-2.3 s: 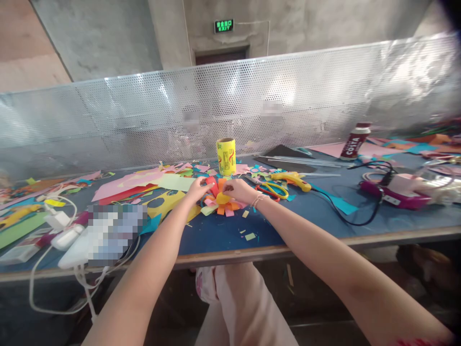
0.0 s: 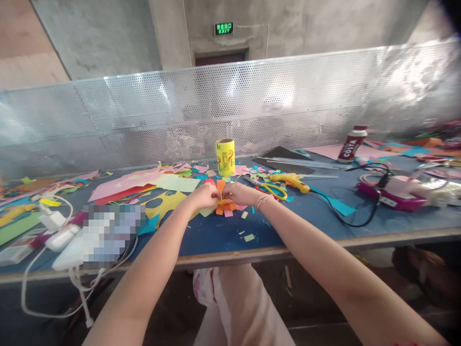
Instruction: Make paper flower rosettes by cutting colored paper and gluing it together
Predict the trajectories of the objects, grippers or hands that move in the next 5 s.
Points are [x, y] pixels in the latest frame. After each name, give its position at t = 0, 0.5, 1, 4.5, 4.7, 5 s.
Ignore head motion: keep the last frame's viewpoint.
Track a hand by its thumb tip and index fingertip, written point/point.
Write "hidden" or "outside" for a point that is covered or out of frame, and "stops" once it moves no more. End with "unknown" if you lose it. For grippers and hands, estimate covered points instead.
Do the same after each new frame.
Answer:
right hand: [228, 196]/[223, 202] [234, 195]/[224, 201] [233, 193]/[223, 199] [230, 187]/[225, 182] stops

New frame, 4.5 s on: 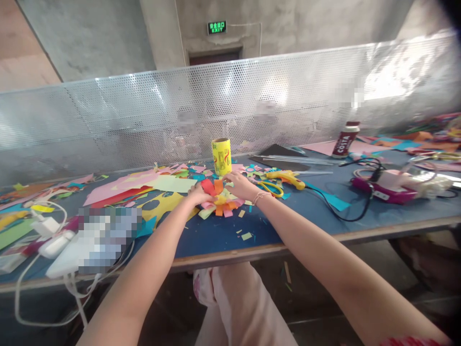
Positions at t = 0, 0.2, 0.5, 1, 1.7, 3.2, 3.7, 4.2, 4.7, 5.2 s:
right hand: [227, 186]/[222, 181] [227, 185]/[223, 181] [228, 184]/[223, 181] [220, 195]/[215, 199] [217, 200]/[214, 205] [216, 186]/[210, 185] [217, 180]/[212, 182] [219, 181]/[217, 184] [221, 183]/[219, 186] [223, 184]/[221, 186]

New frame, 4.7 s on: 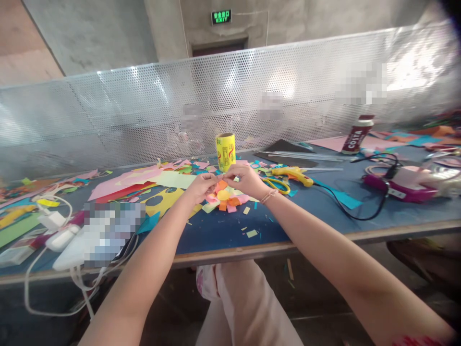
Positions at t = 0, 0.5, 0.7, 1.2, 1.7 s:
left hand: [225, 175]/[212, 185] [225, 176]/[216, 183] [216, 169]/[215, 174] [207, 176]/[206, 178] [205, 175]/[203, 180]
right hand: [225, 179]/[223, 182] [227, 180]/[226, 182] [236, 171]/[235, 174] [262, 175]/[257, 177] [285, 171]/[295, 167]

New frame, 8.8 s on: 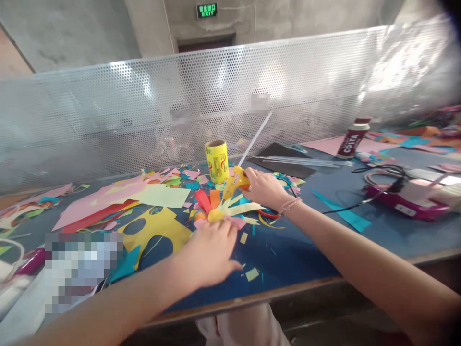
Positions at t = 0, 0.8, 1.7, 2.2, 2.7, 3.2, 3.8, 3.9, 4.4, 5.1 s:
yellow hot glue gun: [236, 181] [237, 190] [237, 194] [236, 196] [232, 198] [228, 199] [224, 198] stops
left hand: [244, 262]/[239, 229] [267, 271]/[249, 233] [266, 269]/[249, 234] [265, 269]/[248, 234] stops
right hand: [244, 186]/[246, 177] [251, 192]/[248, 192] [250, 195]/[248, 195] [249, 197]/[248, 197] [245, 199]/[245, 200] [242, 197]/[241, 201] [236, 197]/[237, 201] stops

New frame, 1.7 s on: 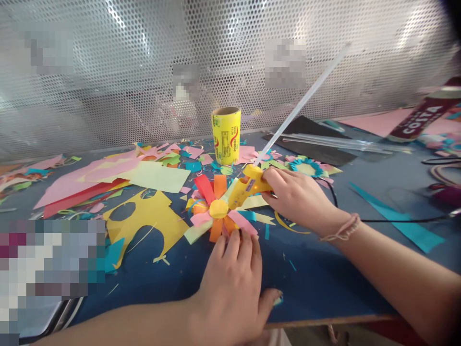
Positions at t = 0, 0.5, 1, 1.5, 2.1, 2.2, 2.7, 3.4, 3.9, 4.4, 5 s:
yellow hot glue gun: [249, 184] [247, 186] [241, 189] [236, 191] [230, 189] [230, 189] [229, 184] [228, 187] [228, 185] [232, 185] [228, 187]
right hand: [266, 187]/[264, 186] [265, 190]/[263, 190] [259, 192]/[259, 193] [255, 190]/[254, 195] [248, 189]/[247, 194] [248, 190]/[247, 194] [243, 189]/[244, 188] [244, 188]/[244, 192] [244, 188]/[243, 191] [246, 186]/[246, 188] [244, 189]/[242, 190]

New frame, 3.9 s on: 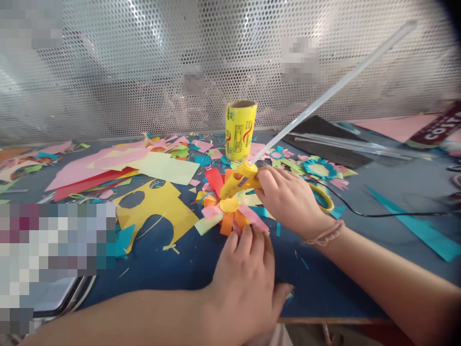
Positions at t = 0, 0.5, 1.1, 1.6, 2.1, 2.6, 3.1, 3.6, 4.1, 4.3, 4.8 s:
yellow hot glue gun: [242, 179] [246, 178] [242, 180] [248, 176] [248, 184] [251, 184] [264, 180] [258, 184] [258, 184] [259, 184] [267, 175]
right hand: [259, 183]/[258, 186] [262, 181]/[261, 182] [259, 183]/[257, 185] [260, 181]/[262, 178] [265, 187]/[265, 190] [273, 186]/[270, 190] [281, 186]/[281, 183] [276, 188]/[275, 188] [280, 187]/[277, 189] [282, 186]/[278, 187] [290, 178]/[286, 179]

